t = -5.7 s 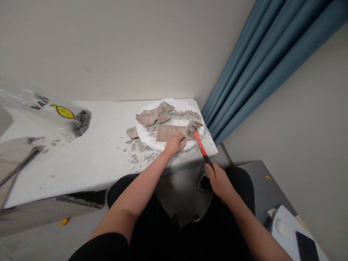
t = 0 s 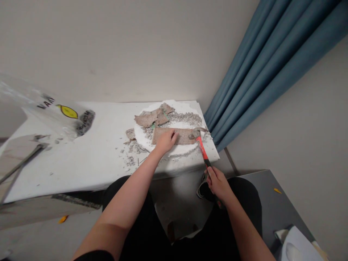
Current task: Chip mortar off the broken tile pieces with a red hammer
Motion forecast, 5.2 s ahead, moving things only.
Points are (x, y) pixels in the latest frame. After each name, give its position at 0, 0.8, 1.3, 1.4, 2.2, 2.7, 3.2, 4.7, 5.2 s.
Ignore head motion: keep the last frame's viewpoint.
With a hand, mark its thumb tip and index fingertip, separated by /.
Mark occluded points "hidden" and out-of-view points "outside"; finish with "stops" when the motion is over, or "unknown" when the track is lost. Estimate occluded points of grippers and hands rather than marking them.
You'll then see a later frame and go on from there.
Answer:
claw hammer with red and black handle: (204, 154) (191, 128) stops
right hand: (208, 165)/(205, 171) (189, 134)/(190, 134) (184, 143)/(184, 143) (184, 143)/(184, 143) (184, 141)/(185, 140) (183, 142)/(185, 143) stops

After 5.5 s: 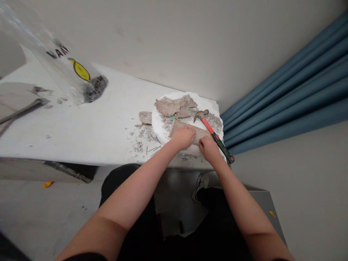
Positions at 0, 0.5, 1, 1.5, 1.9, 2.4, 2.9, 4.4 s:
left hand: (195, 136)/(193, 136) (194, 137)/(192, 137) (195, 136)/(192, 137) (195, 136)/(193, 137) (195, 136)/(193, 137) (195, 136)/(192, 137) (195, 136)/(193, 137) (198, 147)/(195, 144)

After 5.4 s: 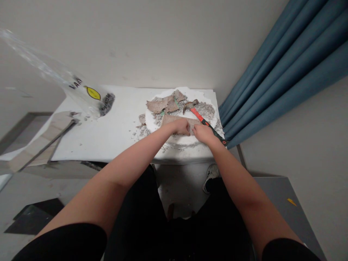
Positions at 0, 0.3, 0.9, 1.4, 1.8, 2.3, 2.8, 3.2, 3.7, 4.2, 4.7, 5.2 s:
left hand: (187, 136)/(186, 134) (186, 135)/(186, 134) (186, 135)/(186, 135) (187, 135)/(189, 134) (188, 135)/(189, 135) (188, 135)/(189, 135) (188, 134)/(189, 135) (188, 134)/(189, 134) (190, 132)/(191, 132) (191, 133)/(191, 131) (189, 136)/(193, 135) (191, 135)/(192, 135)

